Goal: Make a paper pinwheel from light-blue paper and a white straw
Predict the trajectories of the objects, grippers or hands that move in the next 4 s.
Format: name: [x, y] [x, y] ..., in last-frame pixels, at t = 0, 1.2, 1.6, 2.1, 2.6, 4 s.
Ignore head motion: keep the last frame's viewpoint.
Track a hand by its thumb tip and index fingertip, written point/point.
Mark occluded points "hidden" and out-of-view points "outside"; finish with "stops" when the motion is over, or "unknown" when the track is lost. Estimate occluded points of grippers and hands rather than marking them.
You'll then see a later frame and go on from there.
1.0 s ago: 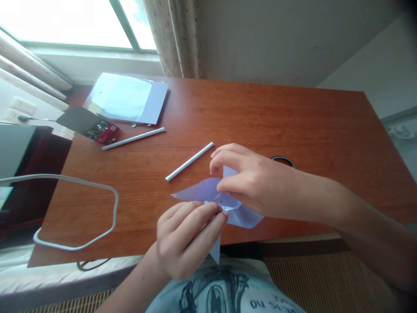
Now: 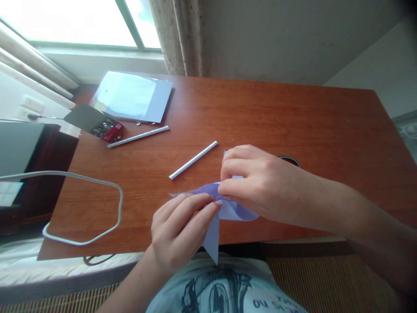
light-blue paper pinwheel with center tack: [218, 203] [218, 197] [220, 190] [224, 184] [219, 184] [227, 193]
left hand: [209, 210]/[218, 208] [210, 199]/[215, 198] [204, 194]/[209, 194] [207, 193]/[209, 192] [201, 195]/[200, 196] [212, 205]/[212, 205]
right hand: [224, 194]/[233, 201] [219, 195]/[227, 199] [245, 169]/[239, 155] [223, 197]/[222, 174] [214, 203]/[214, 187] [222, 199]/[224, 171]

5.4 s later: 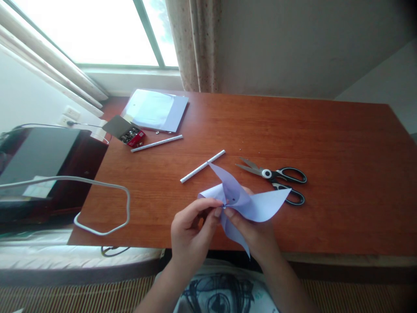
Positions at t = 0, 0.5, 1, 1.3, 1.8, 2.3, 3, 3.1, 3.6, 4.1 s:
light-blue paper pinwheel with center tack: [235, 202] [235, 202] [236, 205] [237, 205] [235, 204] [240, 213] [228, 200] [227, 200] [233, 211] [233, 212]
left hand: [220, 210]/[223, 206] [221, 211]/[224, 209] [221, 211]/[225, 209] [224, 212]/[228, 211] [221, 208]/[218, 206] [223, 216]/[207, 216] [211, 207]/[191, 219] [213, 208]/[192, 220] [217, 215]/[196, 236] [210, 211]/[185, 227]
right hand: [225, 206]/[228, 181] [225, 207]/[225, 193] [224, 208]/[225, 193] [226, 208]/[226, 193] [226, 206]/[225, 194] [224, 214]/[223, 199] [241, 212]/[235, 200] [238, 213]/[233, 200] [234, 234]/[239, 200] unknown

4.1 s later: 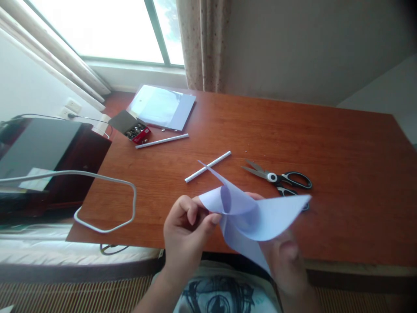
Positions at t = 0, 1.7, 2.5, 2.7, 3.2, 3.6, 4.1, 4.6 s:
light-blue paper pinwheel with center tack: [241, 215] [217, 217] [214, 226] [230, 229] [235, 231] [220, 220] [213, 224] [213, 229]
left hand: [218, 212]/[191, 228] [206, 218]/[177, 251] [205, 222]/[177, 252] [209, 220]/[185, 248] [216, 228]/[191, 257] [212, 226]/[180, 258] [208, 224]/[181, 256] [199, 227]/[183, 259]

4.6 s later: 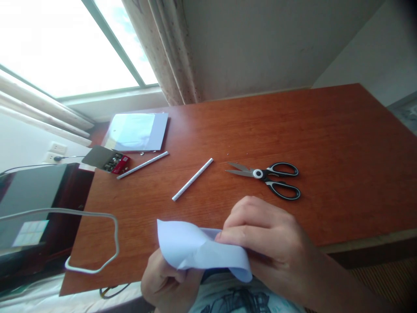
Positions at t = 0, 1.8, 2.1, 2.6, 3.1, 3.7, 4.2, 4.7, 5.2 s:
light-blue paper pinwheel with center tack: [202, 248] [209, 275] [209, 271] [236, 218] [241, 205] [243, 197] [220, 205] [216, 198] [241, 198]
right hand: [231, 250]/[216, 253] [222, 271]/[220, 270] [220, 265]/[224, 265] [233, 217]/[223, 217] [234, 197]/[219, 205] [238, 198]/[233, 198] [228, 201]/[228, 208] [226, 201]/[222, 204] [239, 194]/[239, 194]

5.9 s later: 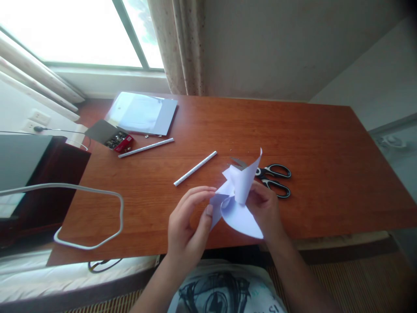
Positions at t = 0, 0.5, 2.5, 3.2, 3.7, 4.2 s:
light-blue paper pinwheel with center tack: [237, 197] [241, 193] [249, 195] [249, 198] [241, 195] [213, 198]
left hand: [210, 210]/[217, 198] [205, 174]/[210, 170] [223, 192]/[221, 189] [218, 191]/[218, 195] [208, 199]/[213, 192] [228, 206]/[223, 201]
right hand: [234, 194]/[234, 197] [240, 194]/[245, 198] unknown

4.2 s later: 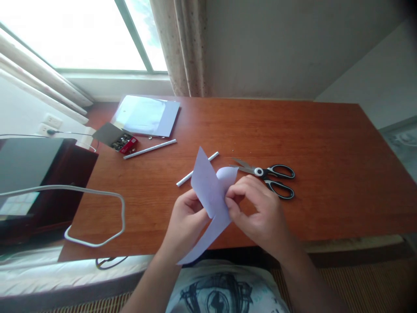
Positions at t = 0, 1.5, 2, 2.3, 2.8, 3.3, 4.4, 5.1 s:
light-blue paper pinwheel with center tack: [214, 198] [172, 183] [170, 183] [182, 182] [198, 182] [200, 183] [201, 184] [206, 182]
white straw: [192, 174] [207, 163] [227, 176] [246, 198] [248, 209] [243, 211] [247, 197] [241, 213]
left hand: [229, 207]/[224, 202] [174, 184]/[170, 185] [173, 186]/[169, 187] [184, 185]/[179, 186] [203, 186]/[198, 190] [205, 187]/[200, 190] [206, 188]/[201, 190] [212, 188]/[208, 193]
right hand: [230, 199]/[230, 206] [212, 161]/[210, 158] [218, 163]/[218, 159] [239, 179]/[233, 176] [246, 192]/[237, 193] [240, 200]/[236, 199] [237, 200]/[232, 196] [239, 198]/[233, 196]

